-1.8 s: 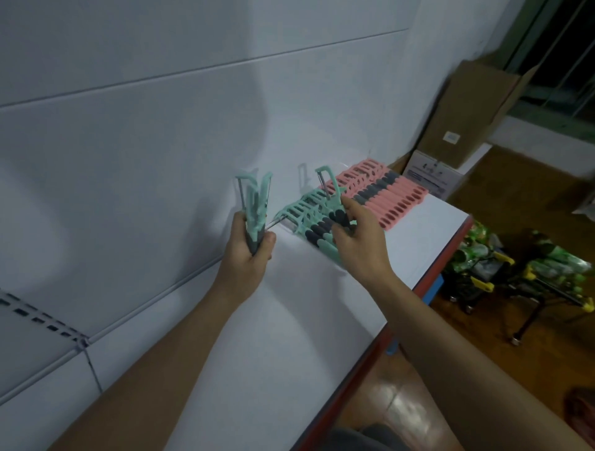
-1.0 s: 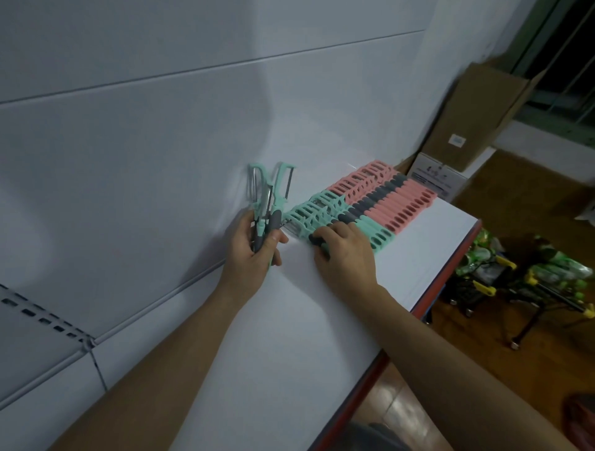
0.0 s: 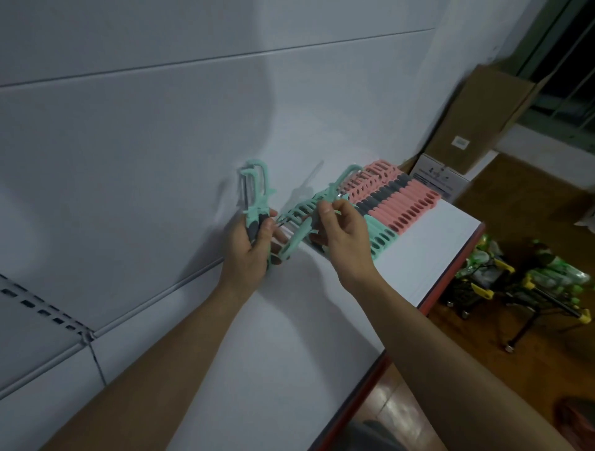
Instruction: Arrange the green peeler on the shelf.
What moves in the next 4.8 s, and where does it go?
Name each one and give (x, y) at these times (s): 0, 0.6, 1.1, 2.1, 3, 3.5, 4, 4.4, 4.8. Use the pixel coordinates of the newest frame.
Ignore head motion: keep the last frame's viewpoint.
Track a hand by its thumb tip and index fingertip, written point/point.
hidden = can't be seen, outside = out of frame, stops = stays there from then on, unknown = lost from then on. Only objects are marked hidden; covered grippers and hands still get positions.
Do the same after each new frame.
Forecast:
green peeler: (318, 212) (323, 216) (315, 239) hidden hidden hidden hidden hidden hidden
green peeler: hidden (268, 217) (275, 217) (316, 220) (311, 248) (308, 248) (309, 248) hidden hidden
green peeler: (253, 223) (256, 227) (259, 227) (260, 222) (261, 217) (260, 216) (272, 219) (291, 225) (302, 249)
left hand: (269, 218)/(275, 215) (271, 231)/(268, 225) (274, 224)/(275, 222) (277, 222)/(277, 218) (261, 220)/(272, 217) (261, 220)/(273, 219) (273, 224)/(284, 221) (284, 227)/(292, 236) (260, 245)/(261, 251)
right hand: (323, 206)/(316, 215) (327, 221)/(323, 201) (316, 244)/(316, 239) (316, 211)/(313, 228) (310, 251)/(310, 248) (307, 251)/(308, 247) (303, 251)/(306, 235) (296, 241)/(307, 227) (316, 262)/(311, 247)

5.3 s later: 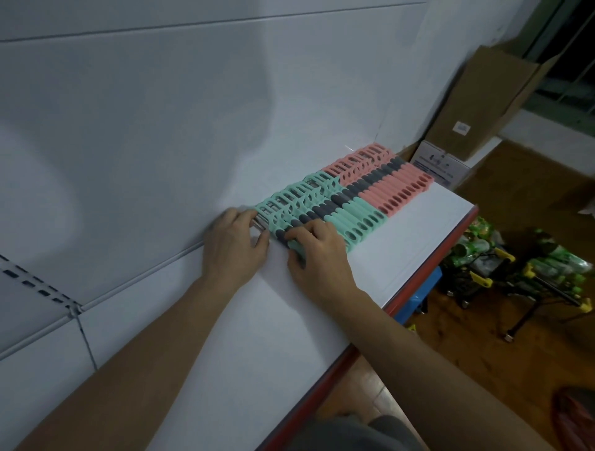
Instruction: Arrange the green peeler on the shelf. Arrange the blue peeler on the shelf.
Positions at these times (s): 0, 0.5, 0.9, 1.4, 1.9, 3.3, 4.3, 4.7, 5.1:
left hand: (263, 231)/(254, 218) (263, 234)/(255, 212) (257, 241)/(251, 226) (237, 297)/(222, 274) unknown
right hand: (298, 250)/(290, 238) (293, 244)/(289, 240) (297, 246)/(289, 243) (301, 286)/(291, 267) outside unknown

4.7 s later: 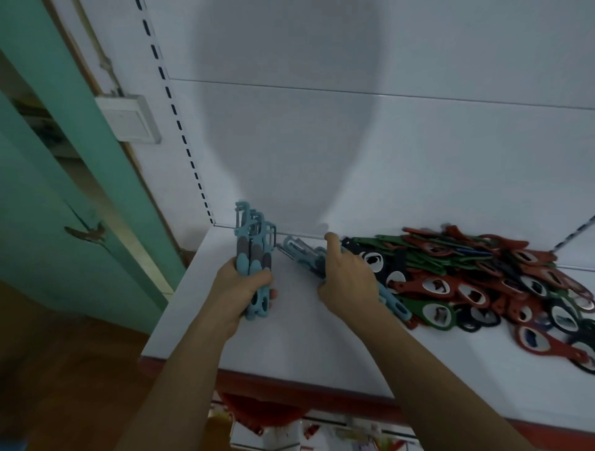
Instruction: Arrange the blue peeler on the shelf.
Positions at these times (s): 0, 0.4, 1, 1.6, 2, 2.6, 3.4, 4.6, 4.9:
bunch of blue peelers: (253, 259) (273, 252) (273, 250) (254, 248) (287, 239) outside outside outside outside
bunch of blue peelers: (330, 268) (375, 239) (348, 259) (321, 272) (395, 244) outside outside outside outside
left hand: (271, 276)/(267, 267) (293, 272)/(291, 258) (293, 273)/(290, 260) (277, 273)/(273, 257) (321, 269)/(315, 247) outside outside outside outside
right hand: (328, 281)/(329, 241) (360, 251)/(371, 244) (347, 282)/(361, 260) (324, 288)/(331, 267) (375, 254)/(394, 226) outside outside outside outside

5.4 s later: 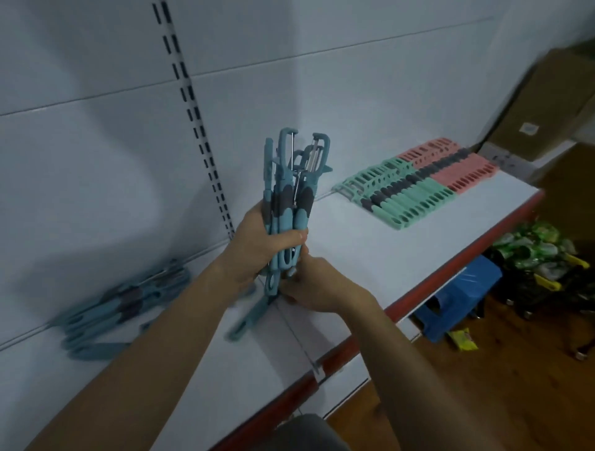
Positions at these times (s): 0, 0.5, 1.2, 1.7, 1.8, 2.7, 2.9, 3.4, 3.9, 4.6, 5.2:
bunch of blue peelers: (289, 205) (245, 200) (276, 194) (299, 187) (306, 183) (312, 185) (313, 185) (314, 188) (315, 186) (309, 185) (316, 186)
blue peeler: (262, 305) (184, 301) stops
blue peeler: hidden hidden hidden (371, 195) (374, 203) (366, 206) (364, 205) (363, 205) hidden hidden hidden
blue peeler: hidden hidden hidden hidden hidden hidden hidden hidden (354, 188) (359, 206) (358, 207)
left hand: (303, 234)/(299, 220) (270, 231)/(260, 210) (296, 221)/(290, 203) (322, 210)/(316, 191) (328, 205)/(322, 184) (327, 204)/(322, 191) (328, 205)/(322, 190) (330, 206)/(324, 194) (331, 205)/(329, 197) (326, 204)/(325, 195) (329, 208)/(327, 200)
right hand: (283, 285)/(284, 282) (286, 230)/(273, 229) (319, 207)/(303, 209) (371, 199)/(365, 197) (369, 212)/(368, 200) (371, 210)/(363, 205) (370, 209)/(363, 202) (367, 207)/(362, 200) (360, 188)/(354, 189) (361, 212)/(357, 207) (355, 210)/(356, 205)

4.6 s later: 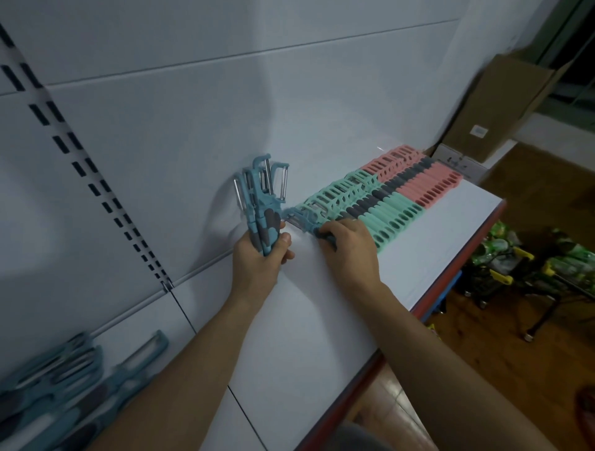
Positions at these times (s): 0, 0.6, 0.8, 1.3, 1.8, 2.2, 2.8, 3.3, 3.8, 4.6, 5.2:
bunch of blue peelers: (263, 214) (271, 215) (263, 213) (253, 213) (254, 211) (257, 209) (274, 221) (246, 214) (246, 216) (272, 223) (238, 222)
blue peeler: hidden hidden (299, 225) (325, 216) (316, 239) (316, 239) hidden hidden hidden hidden hidden
blue peeler: hidden hidden hidden hidden hidden hidden (301, 213) (315, 215) (308, 241) hidden hidden
blue peeler: hidden hidden hidden hidden hidden hidden hidden hidden hidden (288, 220) (312, 238)
left hand: (285, 236)/(283, 224) (289, 240)/(285, 231) (290, 237)/(283, 223) (277, 230)/(275, 232) (276, 235)/(275, 228) (280, 233)/(275, 225) (292, 235)/(288, 224) (270, 237)/(267, 226) (266, 221)/(261, 218) (287, 232)/(288, 227) (256, 223)/(262, 229)
right hand: (326, 240)/(321, 234) (319, 238)/(321, 231) (308, 227)/(312, 237) (320, 219)/(326, 218) (318, 241)/(315, 240) (318, 241)/(317, 241) (297, 212)/(298, 229) (317, 223)/(314, 207) (312, 249)/(308, 239) (302, 230)/(301, 222) (316, 242)/(307, 240)

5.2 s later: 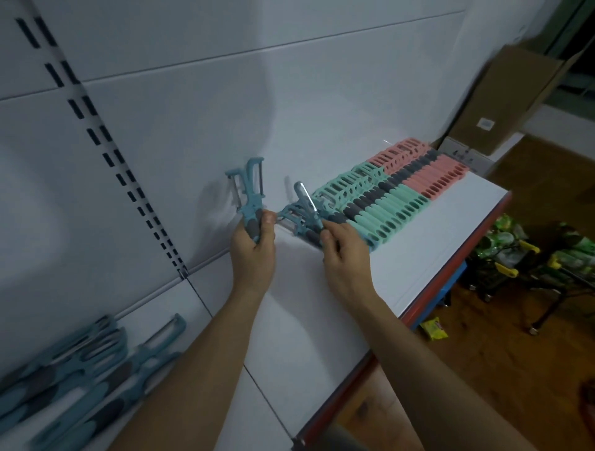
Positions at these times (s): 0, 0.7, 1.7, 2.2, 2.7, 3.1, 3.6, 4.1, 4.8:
bunch of blue peelers: (250, 212) (257, 222) (273, 226) hidden hidden hidden hidden hidden hidden
blue peeler: (321, 228) (311, 237) hidden hidden hidden hidden hidden hidden hidden
blue peeler: hidden hidden (286, 221) (310, 232) (303, 238) (304, 241) (303, 239) hidden hidden
blue peeler: hidden hidden hidden (243, 222) (244, 223) (247, 223) (254, 227) (311, 232) (301, 246)
left hand: (268, 213)/(273, 219) (264, 234)/(266, 230) (275, 238)/(278, 228) (244, 231)/(259, 222) (245, 230)/(261, 222) (249, 230)/(263, 225) (248, 243)/(266, 229) (266, 254)/(269, 248) (273, 270)/(264, 253)
right hand: (326, 231)/(316, 230) (318, 244)/(311, 239) (291, 219)/(286, 227) (309, 242)/(310, 222) (307, 243)/(306, 241) (305, 246)/(305, 242) (300, 239)/(302, 235) (310, 225)/(308, 239) (309, 255)/(305, 250)

